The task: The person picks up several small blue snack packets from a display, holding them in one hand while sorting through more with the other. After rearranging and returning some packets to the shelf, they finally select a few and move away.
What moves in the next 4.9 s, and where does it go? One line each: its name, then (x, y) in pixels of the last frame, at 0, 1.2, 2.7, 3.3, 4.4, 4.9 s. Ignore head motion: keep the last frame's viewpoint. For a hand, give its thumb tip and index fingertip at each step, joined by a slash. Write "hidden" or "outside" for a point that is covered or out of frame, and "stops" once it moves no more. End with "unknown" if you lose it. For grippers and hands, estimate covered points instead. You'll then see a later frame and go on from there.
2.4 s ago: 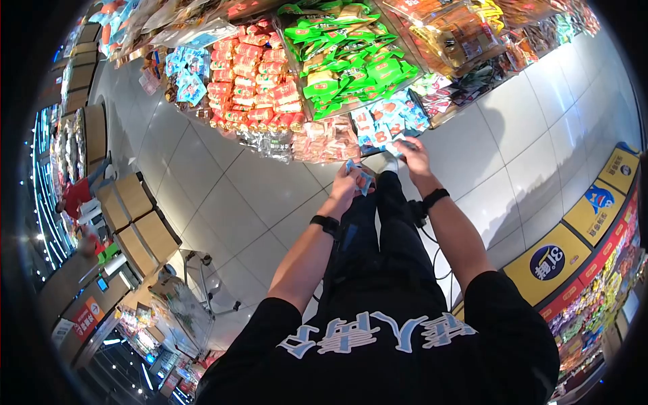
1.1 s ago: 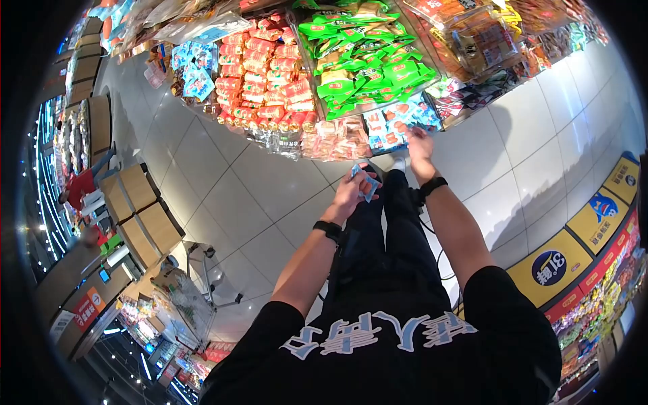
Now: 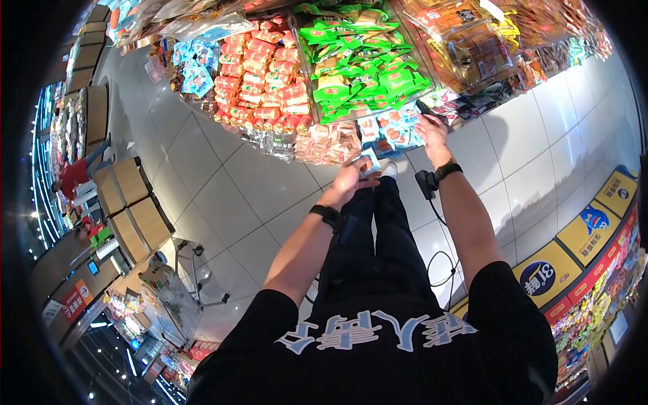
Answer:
few blue snack packets: (369, 162) (389, 139) hidden hidden hidden hidden
bunch of blue snack packets: (196, 71) (196, 71) (196, 71) (190, 78) (173, 109) (178, 108)
left hand: (365, 156)/(372, 161) (362, 169)/(365, 165) (185, 117)/(194, 112) (177, 107)/(184, 104) (158, 106)/(166, 91) (164, 104)/(173, 89)
right hand: (418, 115)/(421, 114) (392, 133)/(393, 131) (189, 102)/(188, 87) (189, 85)/(179, 73) (192, 88)/(173, 61) (202, 85)/(205, 78)

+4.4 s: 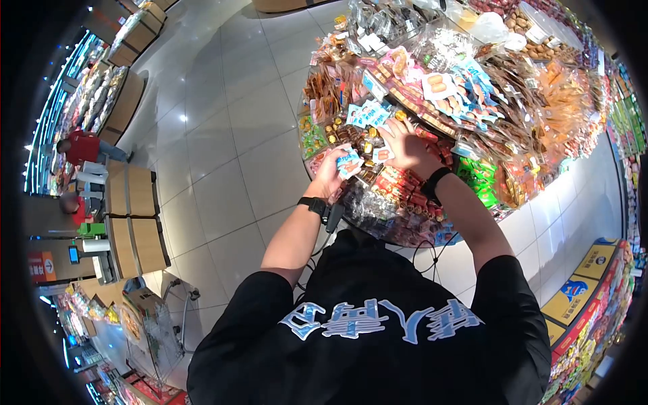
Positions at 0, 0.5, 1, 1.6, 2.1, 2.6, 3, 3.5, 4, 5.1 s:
bunch of blue snack packets: (348, 162) (357, 165) (347, 129) (327, 134) (317, 140) (320, 140) (324, 146) (391, 236) (437, 371) (524, 282)
small bunch of blue snack packets: (369, 114) (369, 114) (369, 114) (360, 113) (357, 115) (351, 113) (340, 134) hidden hidden hidden
left hand: (347, 153)/(352, 145) (356, 156)/(362, 147) (345, 108)/(363, 118) (326, 121)/(334, 123) (316, 126)/(323, 127) (321, 125)/(328, 128) (323, 136)/(332, 139) (395, 226)/(405, 238) (444, 379)/(435, 377) (526, 284)/(525, 283)
right hand: (385, 158)/(383, 128) (384, 158)/(384, 154) (352, 136)/(353, 120) (369, 121)/(367, 101) (374, 110)/(375, 94) (351, 122)/(356, 106) (332, 135)/(341, 125) (395, 237)/(405, 228) (445, 372)/(451, 366) (539, 275)/(535, 272)

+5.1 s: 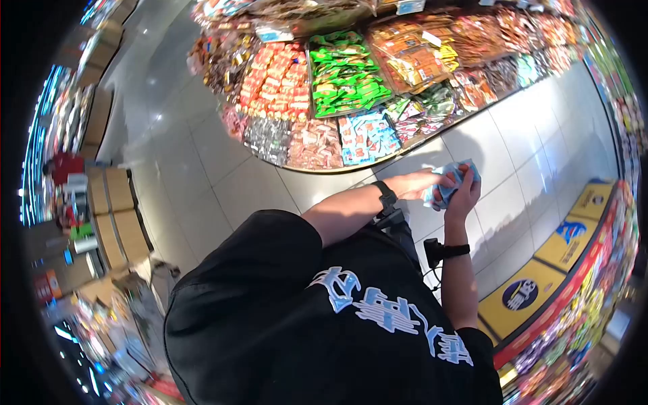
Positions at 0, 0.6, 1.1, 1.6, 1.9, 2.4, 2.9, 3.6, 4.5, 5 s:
bunch of blue snack packets: (452, 185) (385, 176) (344, 168) (353, 159) (350, 156) (348, 160) (353, 159) (357, 164) (347, 161) (369, 185)
left hand: (450, 185)/(451, 185) (379, 174)/(384, 170) (339, 164)/(344, 161) (348, 151)/(351, 149) (349, 149)/(351, 148) (346, 153)/(350, 154) (354, 153)/(356, 152) (356, 154)/(360, 154) (345, 152)/(349, 152) (371, 178)/(373, 173)
right hand: (471, 170)/(463, 168) (398, 150)/(393, 151) (358, 114)/(357, 117) (360, 146)/(363, 153) (370, 139)/(371, 143) (373, 130)/(372, 131) (364, 146)/(366, 141) (365, 155)/(365, 150) (362, 133)/(361, 130) (385, 164)/(384, 164)

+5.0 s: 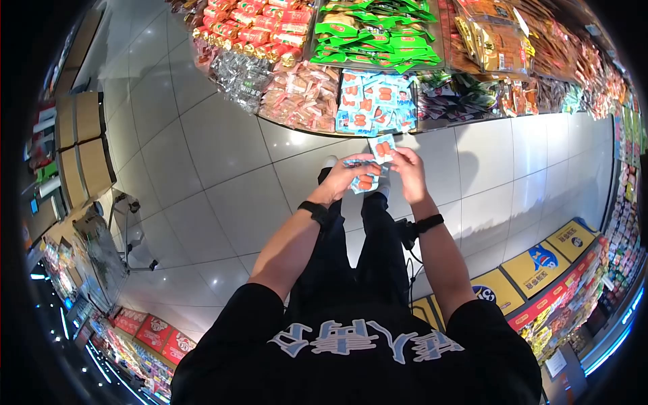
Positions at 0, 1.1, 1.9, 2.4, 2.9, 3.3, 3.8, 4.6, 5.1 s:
bunch of blue snack packets: (363, 176) (350, 179) (349, 168) (342, 175) (348, 165) (352, 150) (341, 160) (350, 158) (360, 136)
small blue snack packet: (382, 148) (399, 122) (405, 124) (419, 100) (414, 91) (414, 91) hidden hidden hidden
left hand: (371, 169)/(374, 160) (354, 173)/(357, 164) (355, 160)/(356, 150) (349, 168)/(349, 158) (349, 154)/(353, 153) (339, 128)/(349, 137) (328, 141)/(344, 147) (344, 133)/(353, 139) (356, 120)/(362, 117)
right hand: (393, 151)/(392, 149) (392, 124)/(395, 121) (410, 127)/(412, 128) (416, 96)/(422, 99) (392, 128)/(399, 116) (379, 140)/(377, 140) (410, 100)/(407, 99) (384, 127)/(384, 125) (384, 99)/(388, 97)

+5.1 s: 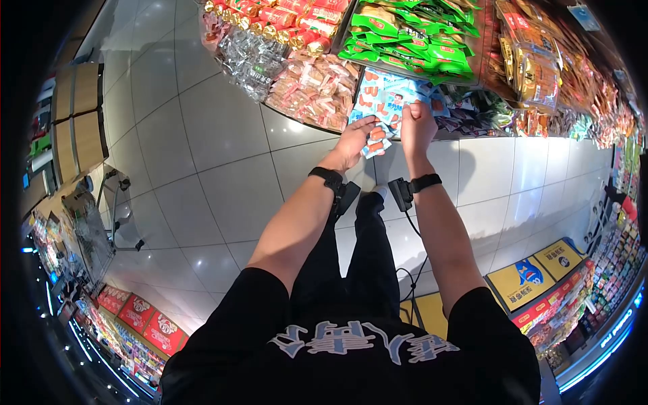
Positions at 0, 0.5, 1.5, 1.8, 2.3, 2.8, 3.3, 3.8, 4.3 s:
bunch of blue snack packets: (375, 141) (379, 133) (378, 135) (376, 136) (376, 157) (348, 172) (342, 172) (359, 159) (386, 126)
left hand: (373, 124)/(379, 121) (376, 118)/(382, 115) (376, 121)/(382, 118) (375, 122)/(380, 118) (376, 148)/(377, 137) (345, 168)/(344, 154) (341, 170)/(341, 156) (358, 154)/(364, 145) (366, 137)/(366, 131)
right hand: (406, 106)/(410, 105) (411, 111)/(413, 111) (428, 107)/(425, 107) (422, 102)/(422, 104) (387, 148)/(386, 150) (375, 129)/(379, 131) (367, 123)/(367, 130) (364, 158)/(364, 159) (416, 132)/(411, 132)

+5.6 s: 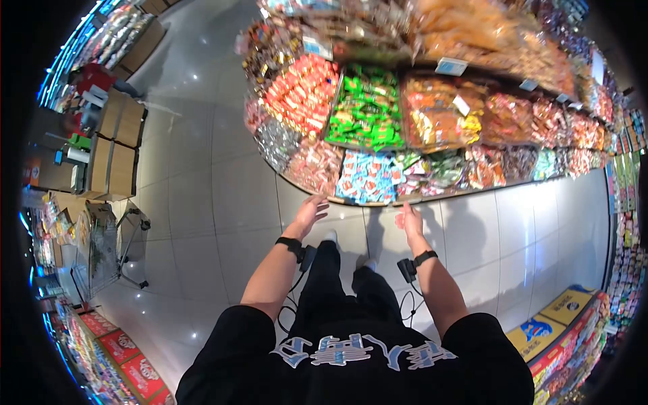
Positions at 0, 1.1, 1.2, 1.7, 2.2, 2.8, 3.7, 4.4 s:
left hand: (322, 196)/(328, 197) (220, 76)/(228, 77) (222, 62)/(231, 64) (229, 58)/(239, 60) (233, 51)/(243, 55) (233, 13)/(241, 15) outside outside
right hand: (406, 201)/(399, 209) (240, 36)/(244, 27) (247, 15)/outside (275, 4)/outside (284, 6)/outside outside outside outside

